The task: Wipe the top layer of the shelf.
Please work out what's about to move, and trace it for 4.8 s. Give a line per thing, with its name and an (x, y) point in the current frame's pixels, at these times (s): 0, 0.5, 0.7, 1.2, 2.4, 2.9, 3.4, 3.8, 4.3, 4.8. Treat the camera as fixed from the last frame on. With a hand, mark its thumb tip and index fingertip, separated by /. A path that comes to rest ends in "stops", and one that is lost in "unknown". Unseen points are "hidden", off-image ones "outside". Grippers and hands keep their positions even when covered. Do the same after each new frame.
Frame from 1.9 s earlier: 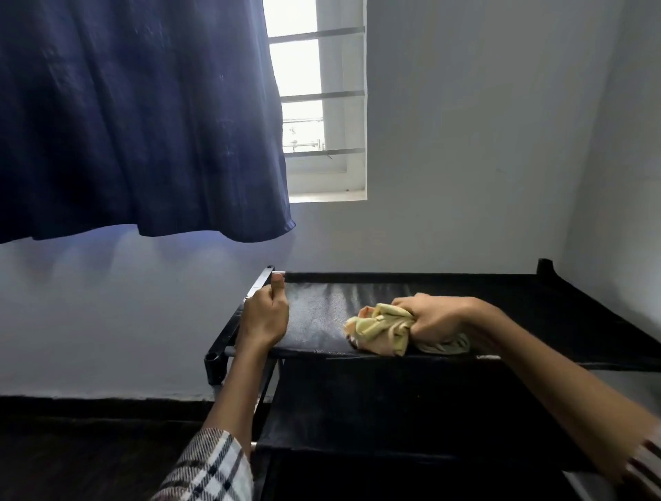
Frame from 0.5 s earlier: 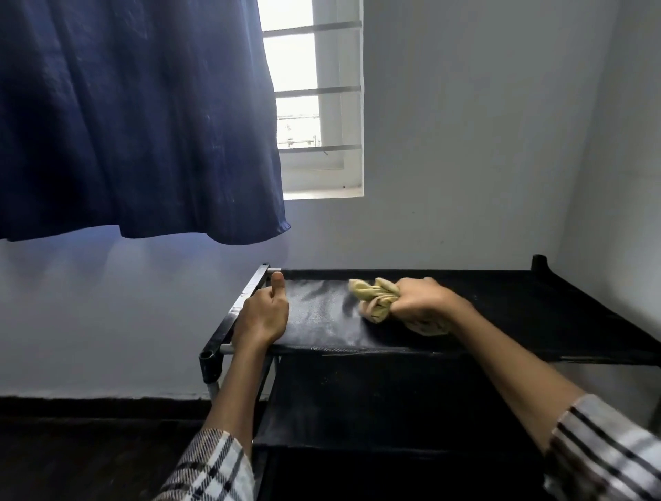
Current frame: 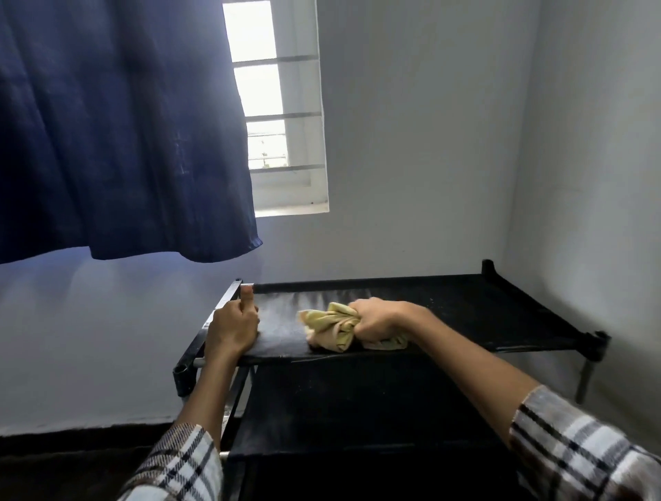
crumpled yellow cloth: (339, 327) (419, 323) (416, 325) (358, 305) (396, 328) (366, 301) (383, 327) (399, 298) (432, 324) (397, 299)
left hand: (247, 282)/(257, 318) (348, 288)/(339, 299) (356, 316)/(346, 322) (355, 335)/(337, 313) (356, 330)/(342, 313) (355, 326)/(342, 311) (354, 335)/(342, 312) (354, 327)/(345, 311) (393, 308)/(379, 304) (385, 311)/(368, 298)
right hand: (353, 329)/(352, 327) (431, 333)/(429, 328) (430, 336)/(423, 329) (374, 308)/(367, 295) (402, 326)/(398, 330) (371, 298)/(370, 296) (392, 331)/(392, 329) (404, 299)/(402, 294) (431, 332)/(436, 331) (408, 303)/(404, 300)

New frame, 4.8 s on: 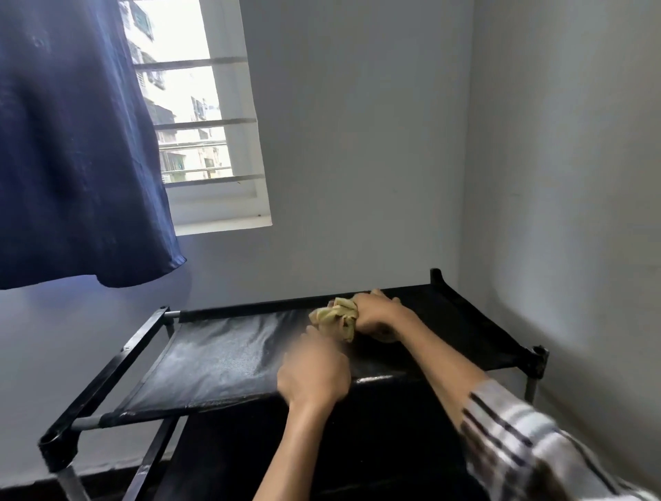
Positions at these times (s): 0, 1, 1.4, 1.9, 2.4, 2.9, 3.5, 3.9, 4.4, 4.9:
crumpled yellow cloth: (341, 319) (408, 300) (341, 333) (389, 322) (409, 328) (341, 337) (391, 314) (370, 343) (431, 336) (405, 297)
left hand: (322, 336)/(307, 322) (337, 348)/(326, 326) (329, 354)/(315, 334) (330, 346)/(321, 327) (333, 354)/(328, 338) (339, 349)/(326, 358) (330, 355)/(318, 327) (329, 352)/(314, 335) (397, 327)/(378, 306) (393, 334)/(381, 318)
right hand: (352, 323)/(350, 319) (428, 307)/(423, 297) (358, 335)/(352, 332) (412, 329)/(406, 317) (434, 332)/(426, 323) (363, 349)/(359, 333) (402, 323)/(405, 305) (386, 343)/(371, 342) (435, 333)/(422, 331) (422, 298)/(409, 291)

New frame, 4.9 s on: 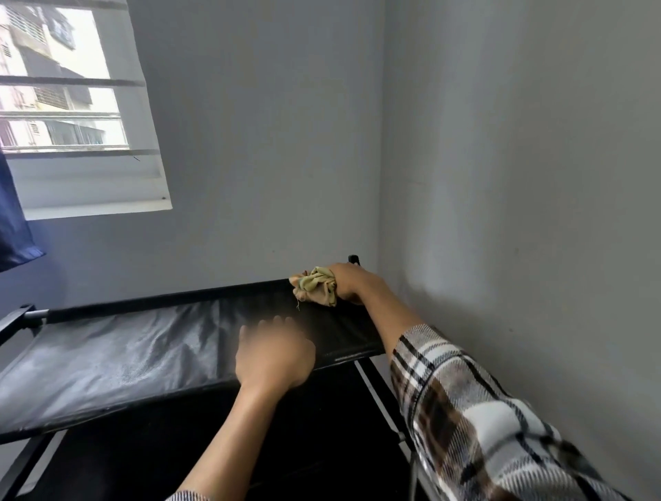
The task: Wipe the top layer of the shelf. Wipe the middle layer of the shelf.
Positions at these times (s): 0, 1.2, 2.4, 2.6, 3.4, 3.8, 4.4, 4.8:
crumpled yellow cloth: (317, 286) (337, 312) (204, 472) (161, 447) (81, 439) outside (119, 477) (137, 415)
left hand: (294, 325)/(287, 308) (295, 310)/(293, 279) outside outside/(9, 489) outside outside outside outside
right hand: (333, 286)/(323, 279) (350, 312)/(349, 318) (177, 495)/(185, 457) (125, 470)/(142, 439) (105, 405)/(110, 394) outside/(90, 493) (121, 474)/(134, 463) (146, 393)/(157, 386)

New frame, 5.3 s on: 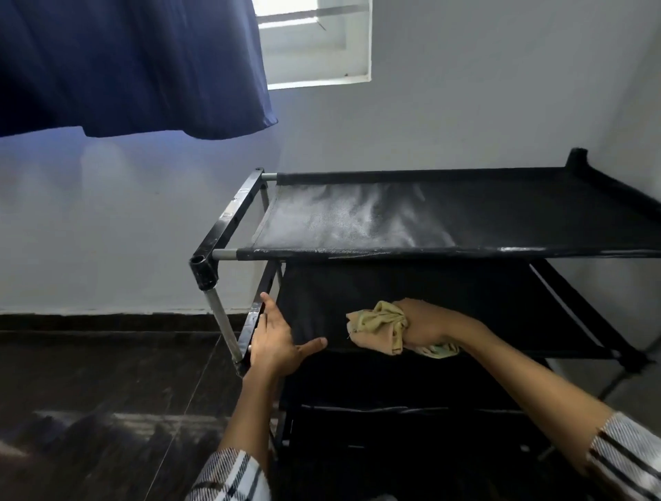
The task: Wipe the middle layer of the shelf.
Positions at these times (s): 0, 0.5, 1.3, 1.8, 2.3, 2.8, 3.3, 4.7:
crumpled yellow cloth: (384, 329) (382, 280) (395, 279) (407, 302) (411, 331) (421, 297) (431, 319) (413, 309)
left hand: (328, 338)/(261, 287) (393, 344)/(325, 299) (397, 348)/(329, 301) (396, 347)/(333, 301) (403, 351)/(339, 301) (443, 364)/(386, 293) (446, 358)/(385, 291) (446, 352)/(389, 290)
right hand: (382, 335)/(385, 335) (388, 273)/(393, 271) (404, 271)/(410, 267) (413, 301)/(414, 293) (415, 332)/(420, 330) (429, 290)/(430, 290) (441, 321)/(438, 310) (431, 314)/(428, 302)

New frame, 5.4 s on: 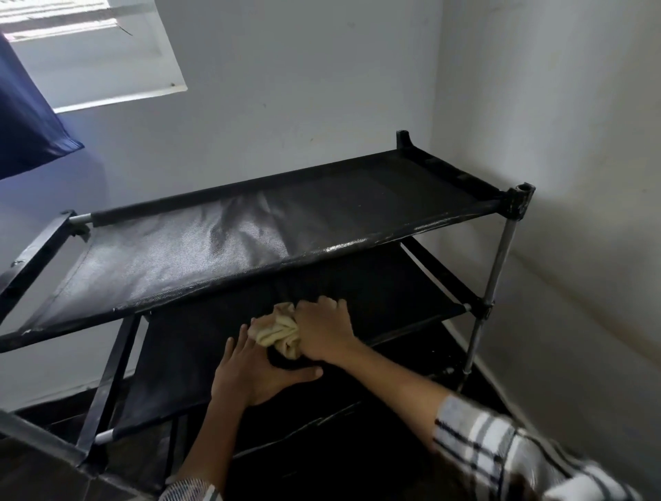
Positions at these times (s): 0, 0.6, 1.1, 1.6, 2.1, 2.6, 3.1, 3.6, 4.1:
crumpled yellow cloth: (279, 332) (319, 283) (401, 289) (280, 335) (332, 318) outside (237, 446) (224, 390) (206, 427)
left hand: (323, 372)/(275, 308) (322, 367)/(264, 312) (322, 366)/(264, 313) (324, 369)/(280, 306) (226, 449)/(162, 393) outside/(165, 487) (211, 458)/(196, 423) (218, 458)/(199, 434) (217, 459)/(201, 433)
right hand: (292, 336)/(293, 317) (322, 299)/(332, 274) (417, 295)/(419, 286) (288, 349)/(286, 320) (314, 332)/(301, 309) outside (243, 461)/(226, 427) (232, 384)/(236, 376) (213, 426)/(213, 413)

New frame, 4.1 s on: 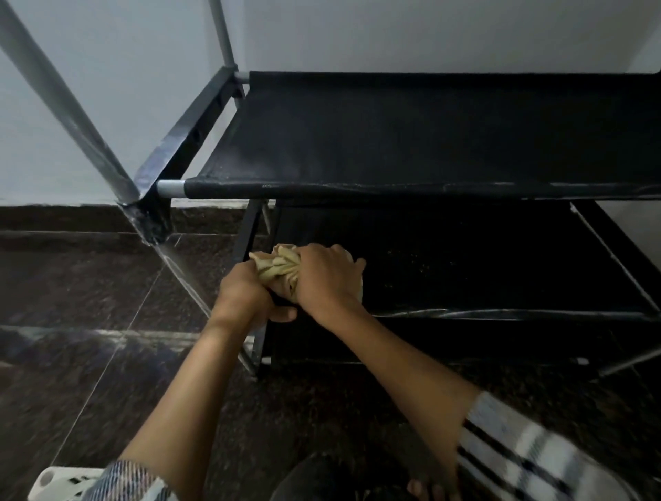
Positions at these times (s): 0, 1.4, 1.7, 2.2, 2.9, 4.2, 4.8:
crumpled yellow cloth: (284, 271) (289, 278) (320, 229) (332, 225) (334, 276) (356, 280) (374, 285)
left hand: (291, 312)/(275, 279) (292, 314)/(272, 275) (289, 321)/(258, 274) (290, 323)/(267, 279) (366, 317)/(312, 236) (380, 313)/(292, 231) (378, 315)/(302, 227)
right hand: (293, 273)/(295, 259) (313, 279)/(313, 266) (343, 206)/(341, 198) (360, 205)/(360, 198) (343, 298)/(336, 249) (362, 279)/(361, 277) (383, 288)/(370, 280)

